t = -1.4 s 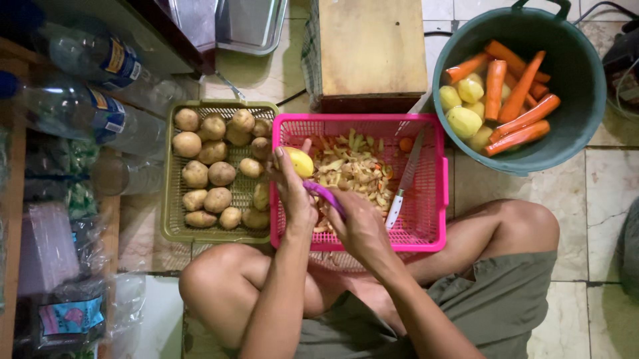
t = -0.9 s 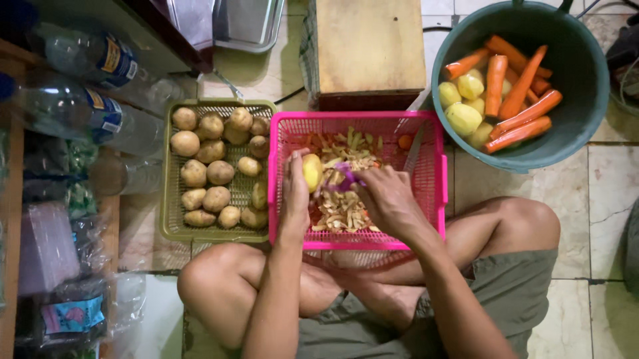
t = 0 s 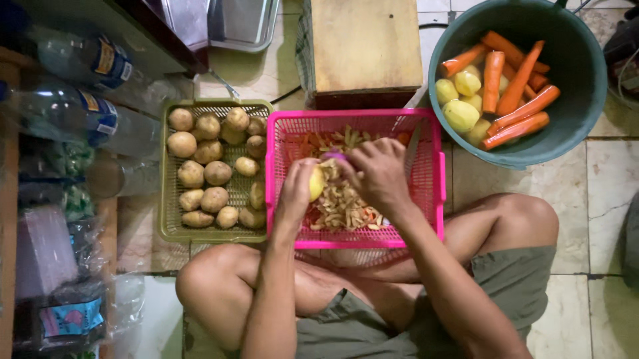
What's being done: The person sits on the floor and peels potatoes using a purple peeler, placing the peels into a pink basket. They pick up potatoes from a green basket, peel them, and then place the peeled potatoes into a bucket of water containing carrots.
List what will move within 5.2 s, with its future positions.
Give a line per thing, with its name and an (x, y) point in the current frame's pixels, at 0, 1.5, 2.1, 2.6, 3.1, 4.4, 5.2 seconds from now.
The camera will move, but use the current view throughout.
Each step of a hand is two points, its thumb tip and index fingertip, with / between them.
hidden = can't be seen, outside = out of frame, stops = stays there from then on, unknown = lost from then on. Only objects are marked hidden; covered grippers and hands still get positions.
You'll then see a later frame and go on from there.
purple peeler: (337, 160) (357, 162) hidden hidden (355, 177) (340, 174) (363, 172)
left hand: (318, 165)/(323, 163) (300, 161)/(312, 162) (310, 164)/(318, 163) (315, 167)/(319, 167) (320, 167)/(327, 167) stops
right hand: (342, 163)/(350, 158) (355, 149)/(366, 156) (336, 165)/(350, 174) (335, 166)/(349, 172) (346, 156)/(360, 164) (336, 156)/(355, 163) (358, 151)/(376, 161)

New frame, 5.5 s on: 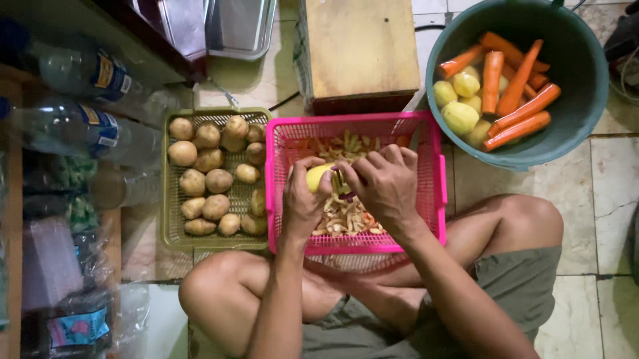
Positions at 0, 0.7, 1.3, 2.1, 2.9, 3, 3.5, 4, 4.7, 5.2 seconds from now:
purple peeler: (342, 183) (352, 176) (354, 170) (353, 174) (321, 192) (326, 194) (335, 193) (315, 200) (327, 204) (332, 211)
peeled yellow potato: (319, 179) (323, 183) (321, 183) (323, 172) (306, 189) (309, 193) (299, 197) (306, 205) (297, 205) (298, 200)
left hand: (328, 171)/(320, 160) (330, 175)/(326, 163) (306, 168)/(320, 161) (320, 163)/(316, 153) (294, 175)/(301, 172) (298, 174)/(303, 171) (279, 185)/(293, 175) (294, 188)/(295, 182) (274, 184)/(291, 176) (283, 181)/(285, 183)
right hand: (343, 162)/(362, 174) (352, 156)/(369, 169) (352, 156)/(364, 166) (357, 155)/(371, 177) (327, 179)/(347, 189) (330, 175)/(348, 185) (338, 170)/(356, 184) (320, 179)/(339, 187) (336, 179)/(352, 198) (332, 186)/(349, 202)

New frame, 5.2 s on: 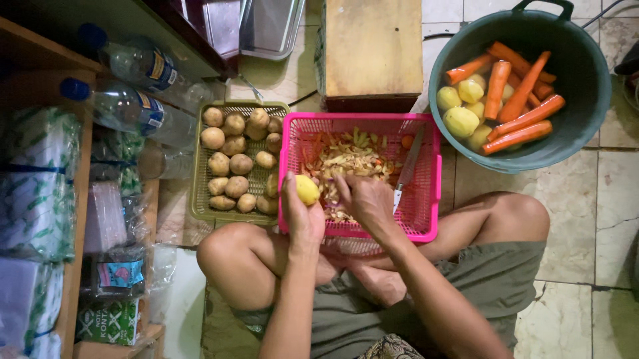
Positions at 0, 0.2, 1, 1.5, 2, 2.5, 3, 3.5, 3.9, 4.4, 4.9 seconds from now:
purple peeler: (336, 202) (333, 199) (332, 200) (332, 199) (348, 188) (372, 185) stops
peeled yellow potato: (305, 189) (300, 184) (310, 183) (310, 181) (305, 190) (334, 186) (458, 120) (495, 71) stops
small round potato: (234, 124) (234, 124) (234, 124) (234, 124) (234, 124) (234, 124) (234, 124) (234, 124) (234, 124) (257, 133) (286, 144)
left hand: (291, 171)/(294, 173) (283, 168)/(288, 169) (299, 170)/(301, 171) (292, 171)/(295, 172) (283, 175)/(290, 173) (317, 173)/(318, 156) (381, 176)/(386, 168) (256, 157)/(258, 159) (259, 150)/(255, 148) (226, 151)/(226, 142) (288, 144)/(285, 134)
right hand: (332, 177)/(347, 192) (332, 174)/(345, 194) (335, 176)/(345, 193) (335, 177)/(346, 192) (340, 175)/(355, 186) (327, 201)/(329, 167) (468, 120)/(453, 113) (289, 203)/(288, 199) (259, 194)/(259, 189) (240, 147)/(226, 119) (334, 167)/(332, 153)

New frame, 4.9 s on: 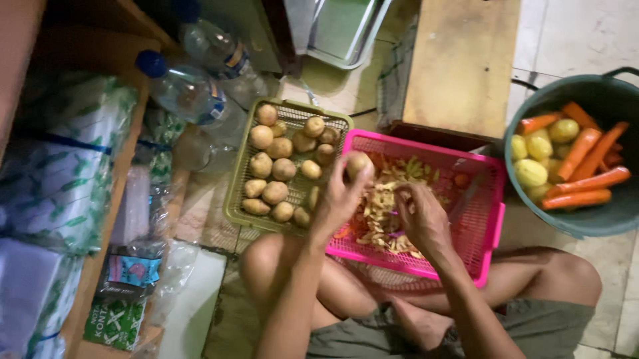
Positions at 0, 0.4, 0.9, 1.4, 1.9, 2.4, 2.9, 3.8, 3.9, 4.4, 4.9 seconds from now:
purple peeler: (401, 209) (403, 221) (398, 194) (383, 199) (378, 221) (402, 212) (396, 207) (399, 220) hidden hidden hidden
small round potato: (357, 166) (370, 196) (369, 190) (365, 195) (366, 190) (377, 200) (377, 209) (382, 216) (385, 222) (389, 225) (382, 223)
left hand: (369, 169)/(356, 154) (360, 186)/(361, 182) (374, 182)/(376, 175) (367, 189)/(364, 180) (358, 185)/(362, 177) (376, 190)/(367, 187) (376, 205)/(368, 200) (381, 203)/(372, 203) (382, 206)/(374, 206) (385, 211)/(386, 208) (381, 207)/(380, 204)
right hand: (394, 196)/(395, 181) (412, 243)/(417, 220) (403, 206)/(402, 181) (389, 213)/(388, 198) (392, 234)/(389, 218) (409, 208)/(407, 198) (400, 203)/(405, 206) (405, 203)/(412, 219) (409, 198)/(418, 212) (414, 199)/(421, 212) (417, 200)/(424, 218)

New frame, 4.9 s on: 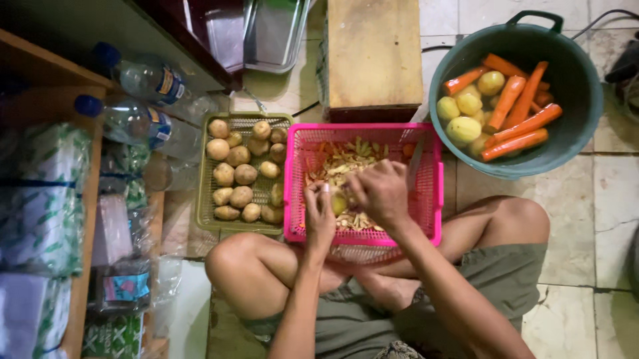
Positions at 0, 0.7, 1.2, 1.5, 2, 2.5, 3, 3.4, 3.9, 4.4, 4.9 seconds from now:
right hand: (351, 174)/(364, 189) (340, 179)/(356, 191) (342, 176)/(356, 187) (343, 178)/(357, 188) (334, 185)/(350, 195) (350, 172)/(365, 183) (346, 177)/(359, 189) (340, 184)/(356, 197) (345, 182)/(360, 193) (344, 184)/(358, 195) (352, 179)/(365, 193)

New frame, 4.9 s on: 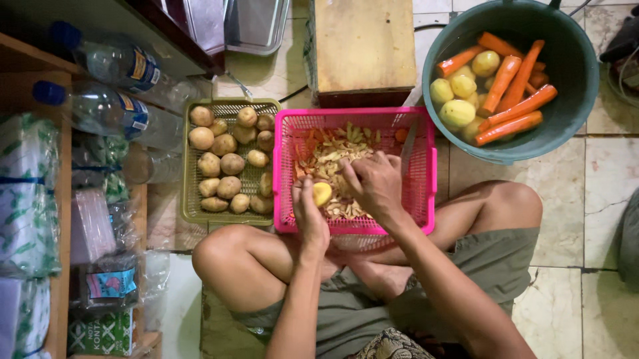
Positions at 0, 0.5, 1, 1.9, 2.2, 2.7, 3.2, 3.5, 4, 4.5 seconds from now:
left hand: (308, 180)/(313, 178) (318, 182)/(327, 177) (300, 179)/(319, 174) (316, 185)/(324, 179) (307, 179)/(317, 178) (306, 178)/(315, 176) (304, 177)/(322, 181) (309, 177)/(318, 184) (287, 180)/(306, 184) (313, 181)/(318, 182)
right hand: (342, 166)/(356, 180) (331, 174)/(346, 187) (337, 166)/(349, 182) (338, 163)/(351, 175) (340, 163)/(353, 175) (347, 160)/(359, 174) (344, 163)/(356, 178) (333, 171)/(347, 183) (347, 151)/(357, 166) (335, 167)/(349, 180)

